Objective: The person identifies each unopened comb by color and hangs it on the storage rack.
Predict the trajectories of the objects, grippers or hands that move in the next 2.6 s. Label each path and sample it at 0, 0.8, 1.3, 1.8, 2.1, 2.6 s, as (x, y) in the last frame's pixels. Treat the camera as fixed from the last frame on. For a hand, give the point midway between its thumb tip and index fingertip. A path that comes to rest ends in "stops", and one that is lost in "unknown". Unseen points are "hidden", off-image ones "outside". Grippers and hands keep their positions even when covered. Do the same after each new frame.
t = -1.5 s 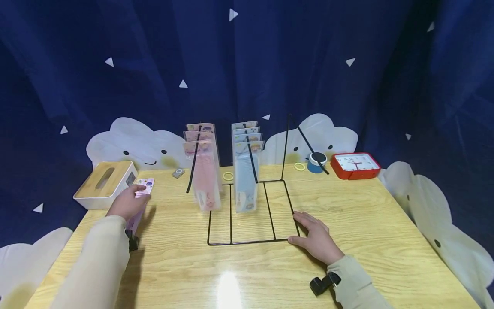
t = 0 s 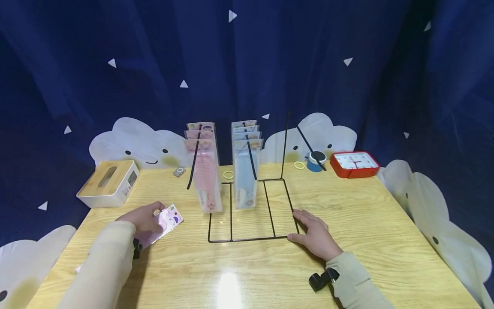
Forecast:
pink comb in clear packaging: (157, 228) (184, 243) (194, 238) (201, 205) (202, 188) hidden
left hand: (166, 222) (173, 209) (182, 201) (189, 178) (192, 163) unknown

